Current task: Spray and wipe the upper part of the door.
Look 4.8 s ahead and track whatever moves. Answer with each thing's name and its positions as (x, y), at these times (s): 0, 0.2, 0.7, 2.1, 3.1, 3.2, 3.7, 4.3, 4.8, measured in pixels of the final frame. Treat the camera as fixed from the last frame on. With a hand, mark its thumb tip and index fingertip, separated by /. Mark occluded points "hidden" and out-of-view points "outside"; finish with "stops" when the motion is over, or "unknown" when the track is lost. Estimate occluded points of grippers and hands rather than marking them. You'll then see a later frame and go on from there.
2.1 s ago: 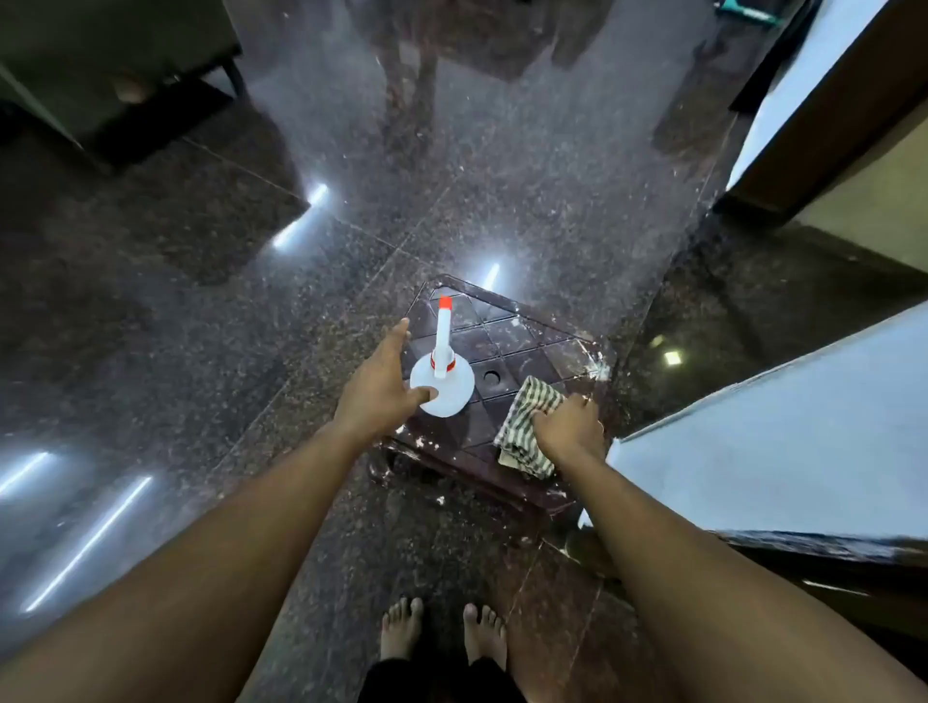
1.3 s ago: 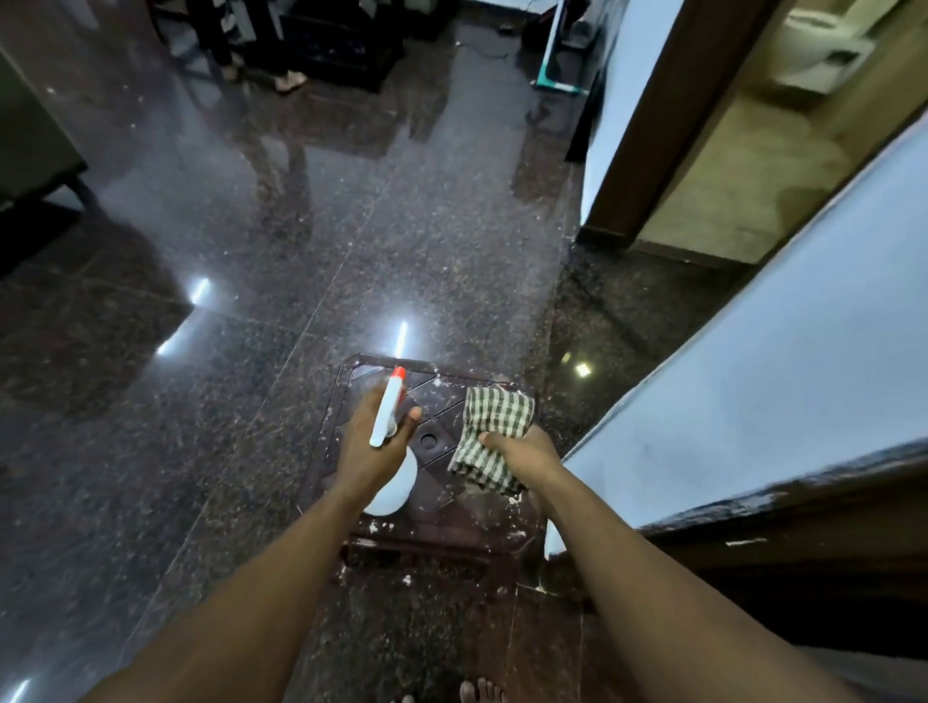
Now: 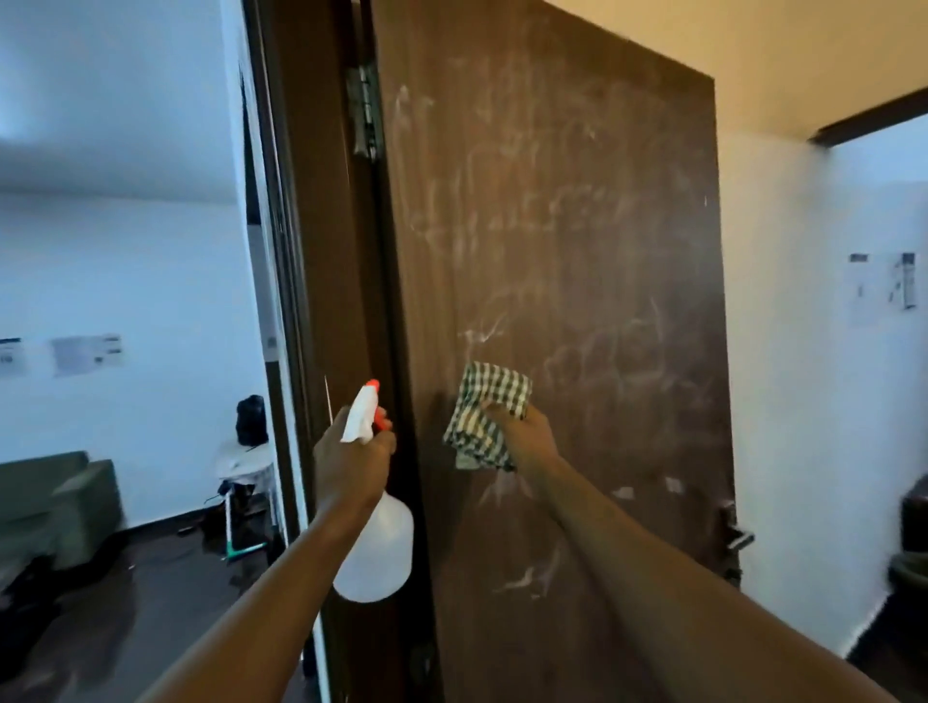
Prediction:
white spray bottle with red nozzle: (371, 522) (409, 449) (425, 228) (406, 125) (368, 122) (366, 123) (396, 126) (419, 121) (459, 119)
green and white checked cloth: (484, 413) (540, 354) (579, 187) (548, 64) (439, 49) (484, 21) (510, 72) (498, 85) (518, 18)
left hand: (388, 434)/(389, 408) (418, 358)/(402, 336) (435, 123)/(424, 132) (431, 37)/(419, 37) (403, 49)/(385, 29) (398, 53)/(382, 36) (426, 52)/(418, 48) (453, 53)/(454, 56) (490, 58)/(494, 57)
right hand: (484, 406)/(488, 406) (538, 344)/(546, 343) (579, 175)/(596, 165) (553, 64)/(568, 45) (437, 79)/(418, 33) (475, 39)/outside (510, 93)/(502, 51) (495, 115)/(484, 65) (509, 34)/outside

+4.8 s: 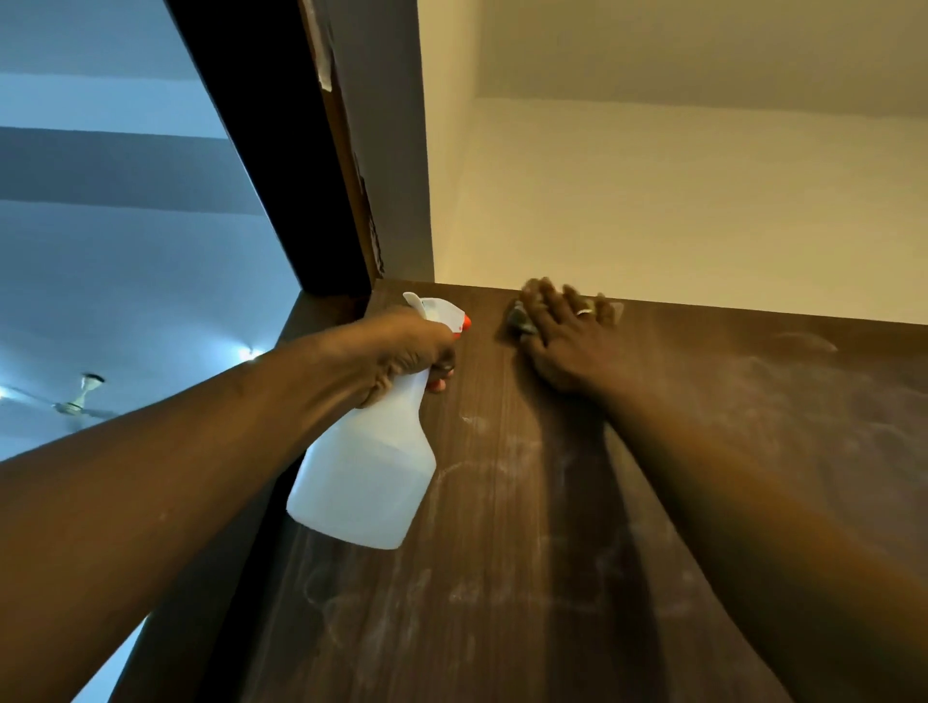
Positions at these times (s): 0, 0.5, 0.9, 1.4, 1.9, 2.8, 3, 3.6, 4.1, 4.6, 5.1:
white spray bottle with red nozzle: (377, 439) (423, 467) (461, 460) (536, 458) (597, 462) (746, 481) (777, 488) (860, 497) outside outside outside
green and white checked cloth: (539, 316) (705, 344) (570, 391) (742, 338) (692, 329) (910, 380) (873, 321) outside outside outside outside
left hand: (448, 362)/(448, 361) (490, 385)/(494, 391) (535, 369)/(535, 376) (603, 376)/(601, 368) (660, 377)/(666, 389) (795, 388)/(807, 392) (826, 396)/(826, 401) (923, 405)/(908, 405) outside outside outside
right hand: (527, 332)/(532, 287) (687, 351)/(704, 309) (565, 433)/(545, 382) (730, 353)/(723, 307) (681, 343)/(672, 302) (902, 402)/(895, 354) (857, 332)/(857, 291) outside/(915, 301) outside/(926, 318) outside outside

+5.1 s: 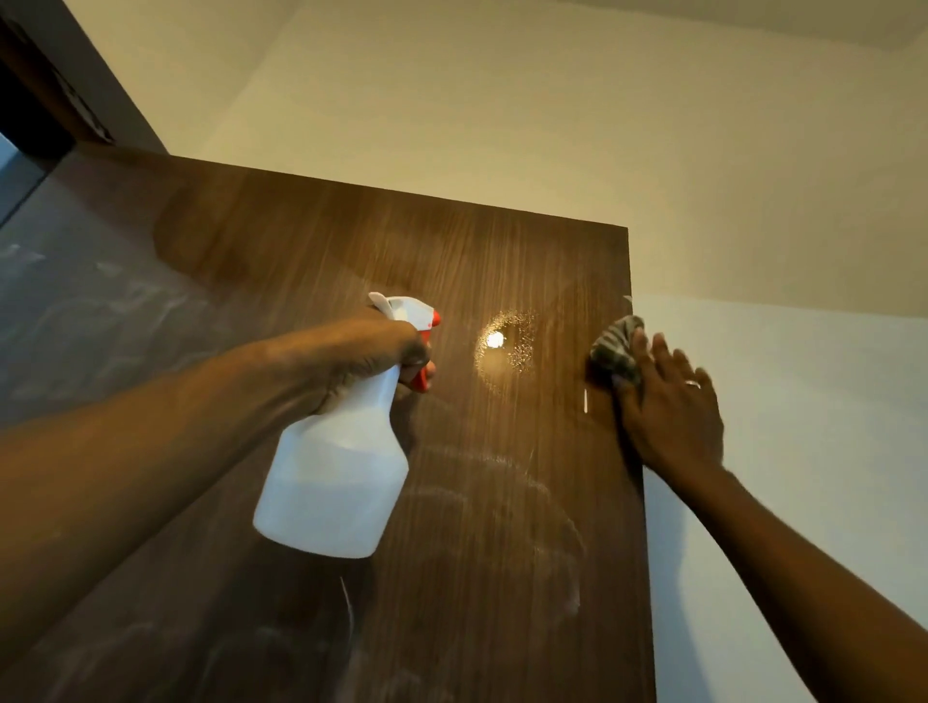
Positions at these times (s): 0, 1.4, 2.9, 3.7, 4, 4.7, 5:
white spray bottle with red nozzle: (347, 444) (65, 393) outside outside outside outside outside
green and white checked cloth: (618, 348) (401, 266) (250, 305) (142, 215) (2, 265) outside outside
left hand: (426, 359)/(425, 351) (163, 299)/(169, 297) outside outside outside outside outside
right hand: (619, 373)/(639, 335) (390, 290)/(413, 249) (246, 331)/(265, 284) (125, 233)/(156, 193) outside/(12, 251) outside/(10, 263) outside

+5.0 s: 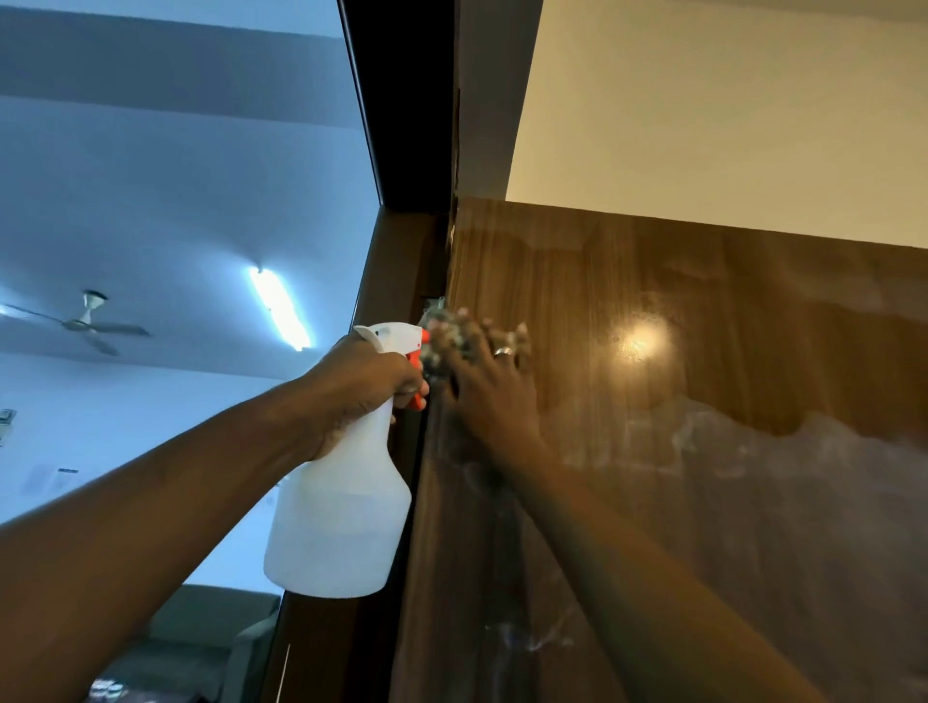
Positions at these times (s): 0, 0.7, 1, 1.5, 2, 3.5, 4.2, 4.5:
white spray bottle with red nozzle: (348, 478) (389, 519) (446, 528) (534, 549) (625, 567) (901, 610) outside outside
green and white checked cloth: (450, 339) (474, 443) (620, 369) (702, 398) (779, 422) outside outside outside
left hand: (407, 381)/(415, 381) (470, 414)/(458, 394) (511, 422)/(509, 410) (594, 442)/(588, 429) (676, 457)/(656, 438) (924, 503)/(892, 486) outside outside
right hand: (438, 378)/(440, 327) (485, 485)/(479, 423) (614, 395)/(625, 346) (702, 423)/(711, 376) (783, 451)/(792, 399) outside outside outside

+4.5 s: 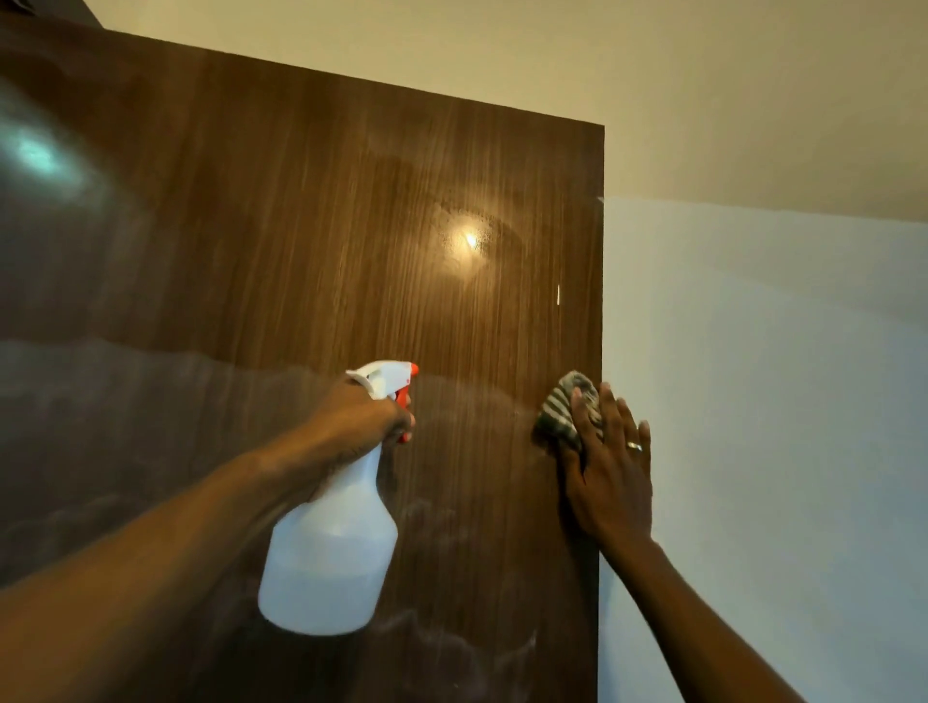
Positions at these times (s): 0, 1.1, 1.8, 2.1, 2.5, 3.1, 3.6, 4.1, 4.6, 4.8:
white spray bottle with red nozzle: (338, 517) (203, 610) (139, 588) (120, 576) (36, 567) outside outside outside outside outside
green and white checked cloth: (571, 409) (454, 458) (422, 399) (322, 441) (282, 377) (169, 390) (114, 355) (70, 340) outside outside
left hand: (408, 419)/(405, 398) (283, 477)/(270, 447) (224, 470)/(227, 452) (198, 458)/(202, 430) (122, 442)/(131, 410) outside outside outside outside outside
right hand: (565, 438)/(578, 394) (460, 497)/(461, 441) (418, 436)/(438, 383) (328, 485)/(331, 421) (281, 413)/(297, 358) (172, 430)/(186, 372) (110, 394)/(132, 338) (67, 378)/(84, 321) outside/(12, 325) outside

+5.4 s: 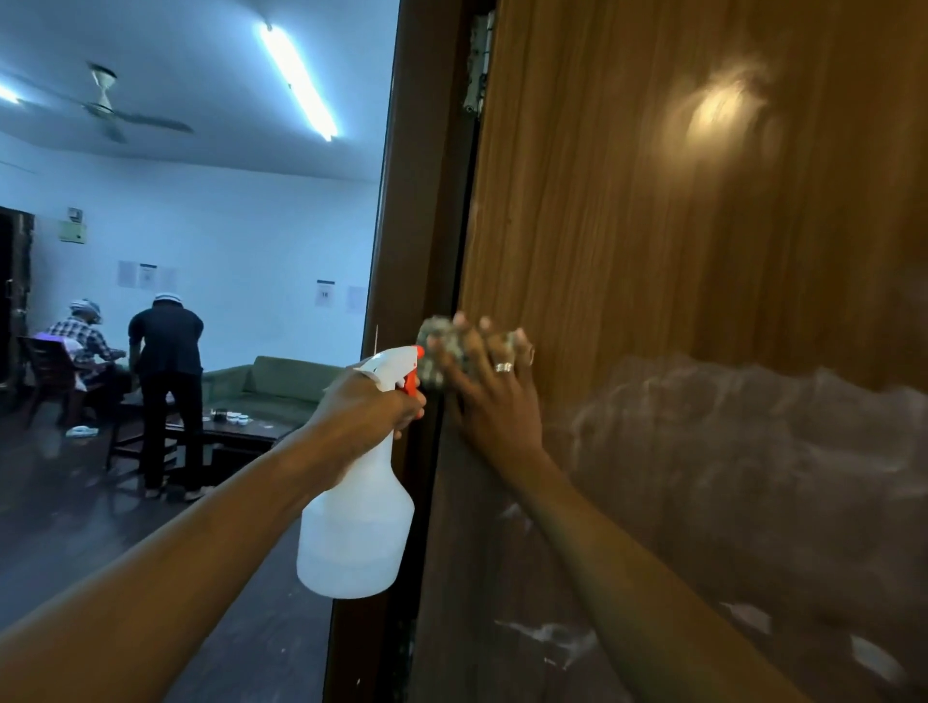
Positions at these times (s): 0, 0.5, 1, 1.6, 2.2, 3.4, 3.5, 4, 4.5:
white spray bottle with red nozzle: (361, 491) (411, 531) (524, 529) (595, 546) (667, 532) (894, 553) (903, 567) outside outside
green and white checked cloth: (450, 352) (532, 316) (658, 334) (698, 357) (751, 381) (917, 470) outside outside outside
left hand: (411, 409)/(419, 395) (463, 440)/(462, 418) (569, 439)/(556, 417) (633, 456)/(622, 430) (708, 445)/(687, 414) (927, 468)/(888, 429) outside/(888, 445) outside outside/(915, 486)
right hand: (456, 382)/(448, 335) (526, 349)/(538, 303) (651, 366)/(669, 318) (696, 394)/(710, 345) (750, 419)/(770, 369) (921, 506)/outside outside outside outside

